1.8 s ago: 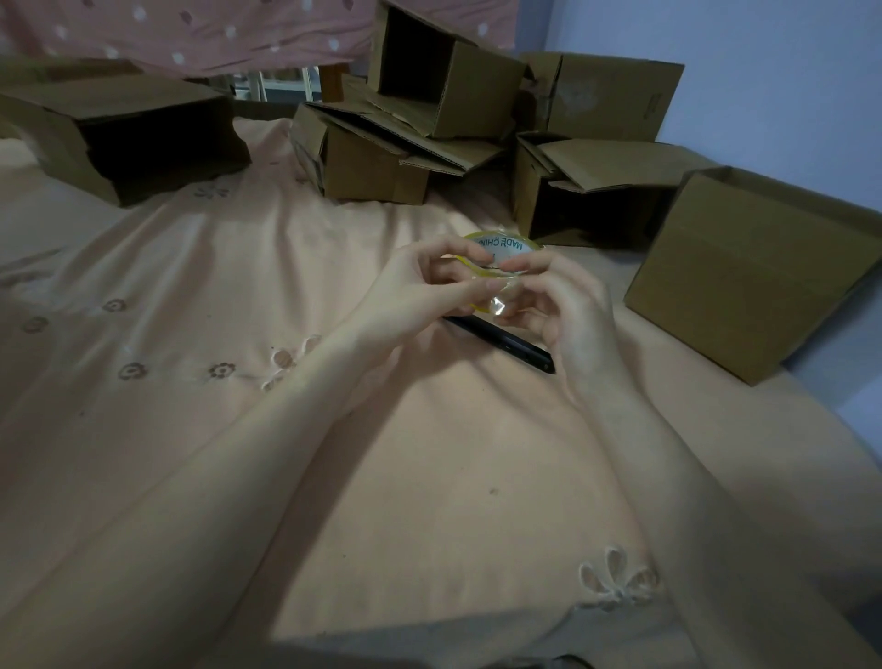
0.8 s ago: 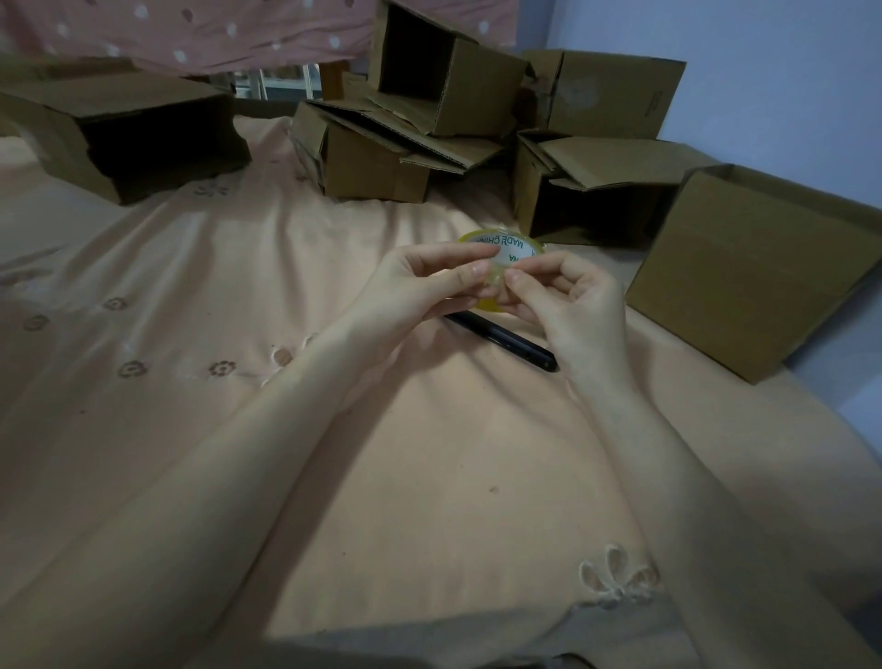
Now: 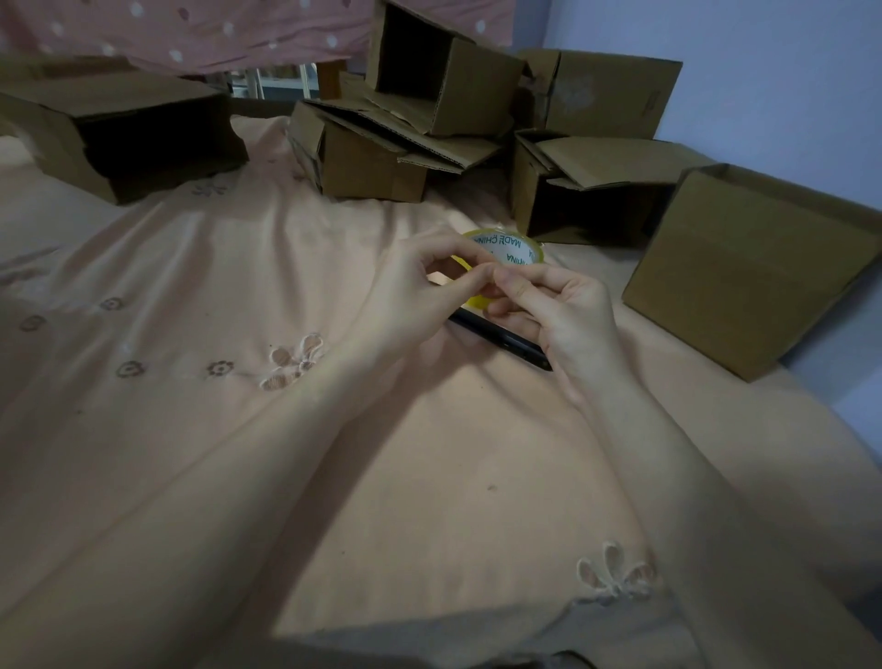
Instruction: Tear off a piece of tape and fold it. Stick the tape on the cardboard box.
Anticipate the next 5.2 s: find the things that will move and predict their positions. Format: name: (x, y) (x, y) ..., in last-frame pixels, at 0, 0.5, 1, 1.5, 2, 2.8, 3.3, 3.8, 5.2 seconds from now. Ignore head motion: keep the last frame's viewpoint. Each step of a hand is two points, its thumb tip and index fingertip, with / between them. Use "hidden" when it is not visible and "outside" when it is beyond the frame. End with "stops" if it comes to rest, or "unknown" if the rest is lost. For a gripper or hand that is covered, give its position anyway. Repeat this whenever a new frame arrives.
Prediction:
small piece of clear tape: (495, 272) (504, 276) (488, 268) (534, 244) (542, 253) outside outside hidden hidden
left hand: (491, 265)/(500, 265) (504, 276)/(518, 254) (481, 258)/(490, 272) (505, 253)/(538, 245) (527, 281)/(547, 235) (673, 251)/(700, 203) (718, 251)/(759, 170) (641, 201)/(672, 150) (469, 259)/(451, 237)
right hand: (496, 276)/(488, 278) (508, 271)/(498, 282) (489, 269)/(486, 290) (528, 249)/(507, 261) (541, 252)/(522, 274) (862, 153)/(852, 138) outside/(855, 167) (860, 120)/(818, 104) (478, 264)/(478, 258)

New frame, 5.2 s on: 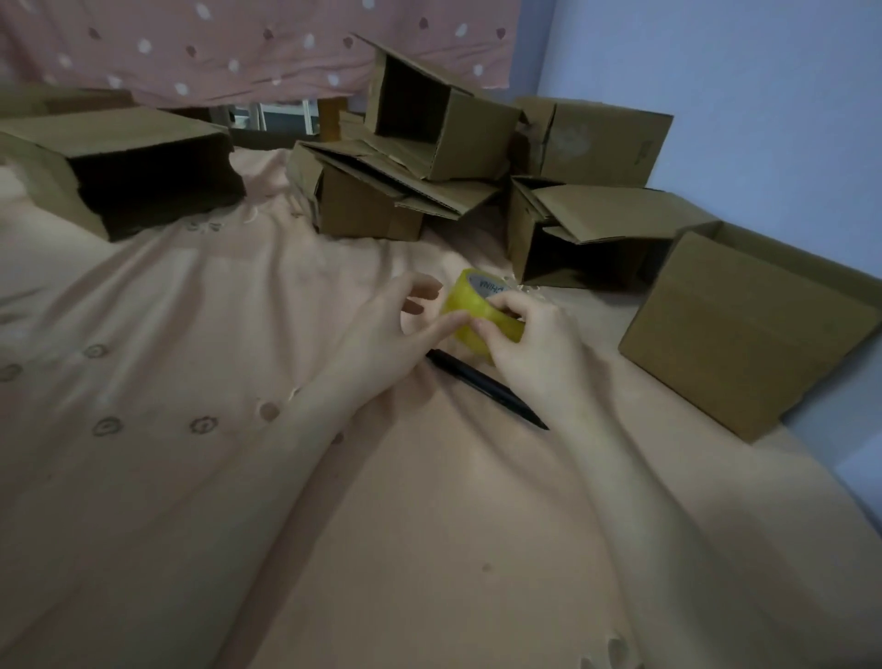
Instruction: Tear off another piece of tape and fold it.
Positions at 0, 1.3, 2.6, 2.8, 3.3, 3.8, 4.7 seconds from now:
yellow tape roll: (485, 312) (463, 317) (476, 310) (475, 314) (465, 319) (464, 318) (475, 314)
left hand: (465, 311)/(446, 287) (448, 267)/(433, 277) (450, 277)/(461, 247) (455, 279)/(464, 250) (438, 270)/(441, 272) (413, 268)/(420, 277) (441, 279)/(441, 278)
right hand: (473, 316)/(474, 310) (455, 312)/(458, 312) (468, 308)/(473, 306) (467, 310)/(471, 306) (456, 316)/(460, 307) (456, 312)/(456, 306) (469, 301)/(469, 305)

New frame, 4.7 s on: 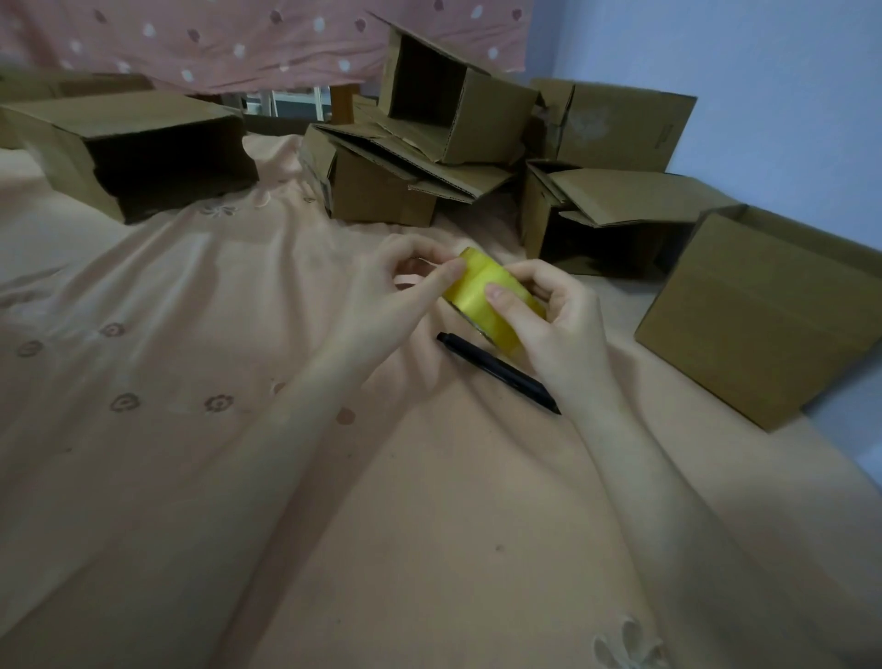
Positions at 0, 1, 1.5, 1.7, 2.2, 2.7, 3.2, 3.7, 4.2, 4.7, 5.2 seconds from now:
yellow tape roll: (491, 297) (473, 297) (487, 283) (486, 283) (487, 296) (489, 297) (481, 300) (485, 299) (484, 304) (468, 303) (470, 287)
left hand: (456, 260)/(456, 259) (426, 249)/(427, 259) (435, 239)/(447, 238) (437, 244)/(441, 247) (431, 256)/(433, 270) (462, 264)/(463, 255) (443, 253)/(444, 262) (454, 247)/(451, 252) (452, 241)/(454, 248) (450, 251)/(455, 244) (443, 233)/(450, 237)
right hand: (485, 283)/(484, 287) (459, 311)/(466, 276) (483, 290)/(486, 262) (479, 294)/(483, 263) (475, 301)/(478, 267) (475, 302)/(479, 265) (460, 304)/(471, 272) (464, 288)/(478, 261) (464, 291)/(481, 261) (450, 298)/(456, 294) (456, 276)/(465, 284)

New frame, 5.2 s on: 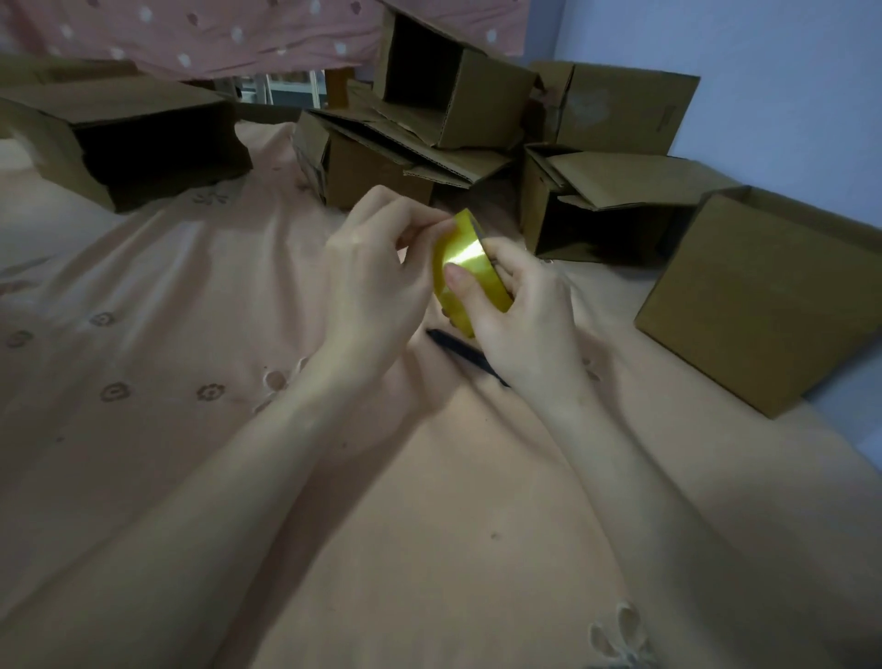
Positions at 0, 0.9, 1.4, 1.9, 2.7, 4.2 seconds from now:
yellow tape roll: (467, 272) (489, 280) (502, 289) (498, 292) (503, 290) (506, 292)
left hand: (439, 215)/(445, 220) (483, 252)/(507, 202) (474, 269)/(511, 203) (478, 262)/(486, 172) (497, 261)/(495, 263) (489, 244)/(486, 261)
right hand: (453, 260)/(462, 269) (480, 243)/(470, 233) (494, 250)/(536, 233) (512, 252)/(516, 241) (515, 259)/(523, 230) (529, 242)/(528, 250)

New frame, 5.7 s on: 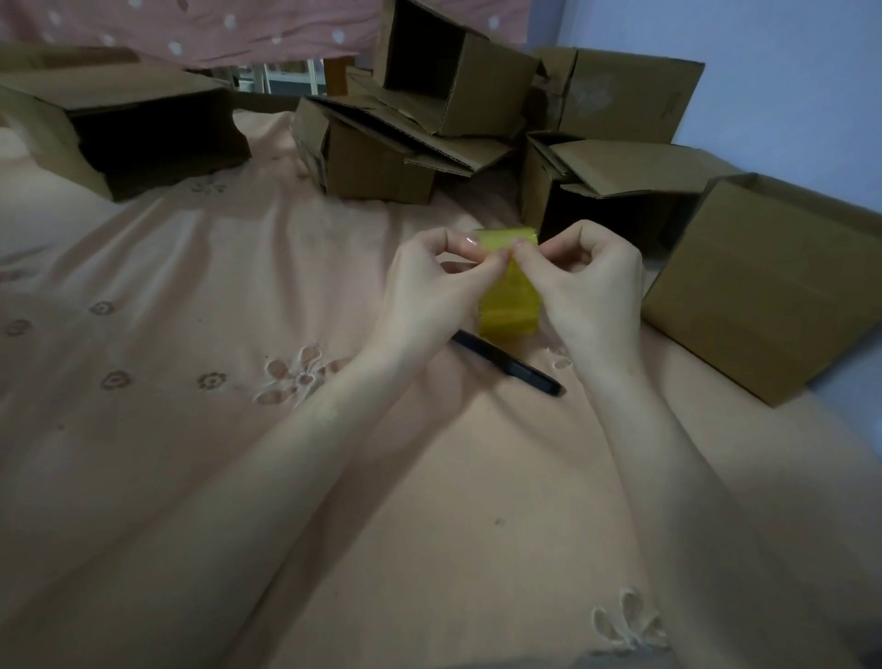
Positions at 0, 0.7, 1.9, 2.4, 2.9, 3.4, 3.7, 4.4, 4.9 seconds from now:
yellow tape roll: (509, 286) (503, 283) (510, 287) (493, 296) (504, 289) (506, 278) (506, 280) (483, 275) (494, 271)
left hand: (507, 248)/(483, 265) (499, 248)/(462, 258) (506, 249)/(500, 284) (498, 232)/(494, 283) (494, 238)/(499, 288) (485, 236)/(499, 269) (487, 234)/(497, 271) (449, 213)/(472, 248) (506, 261)/(500, 236)
right hand: (517, 236)/(533, 258) (514, 242)/(557, 240) (537, 241)/(557, 242) (510, 238)/(539, 248) (518, 244)/(531, 248) (521, 236)/(536, 233) (535, 236)/(538, 233) (498, 281)/(498, 212) (509, 253)/(509, 214)

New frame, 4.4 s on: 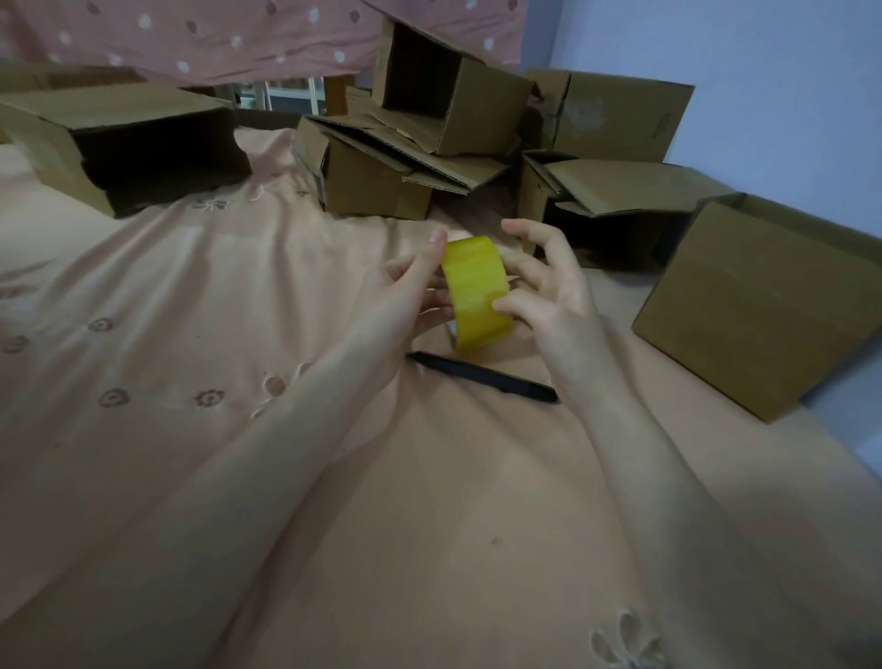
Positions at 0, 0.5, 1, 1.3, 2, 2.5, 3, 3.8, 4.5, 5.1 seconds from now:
yellow tape roll: (478, 292) (489, 288) (488, 299) (493, 295) (491, 267) (489, 281) (500, 280) (497, 303) (504, 284) (502, 291)
left hand: (445, 232)/(467, 265) (501, 279)/(495, 254) (487, 273)/(490, 271) (489, 268)/(490, 271) (455, 257)/(473, 247) (425, 261)/(446, 255) (455, 265)/(456, 262) (438, 281)/(448, 286) (468, 275)/(472, 258) (453, 298)/(451, 264)
right hand: (493, 298)/(493, 232) (503, 271)/(503, 233) (495, 271)/(501, 247) (503, 263)/(502, 238) (533, 235)/(521, 232) (480, 287)/(492, 259) (483, 294)/(484, 263) (476, 312)/(479, 294) (498, 253)/(503, 243) (488, 280)/(495, 262)

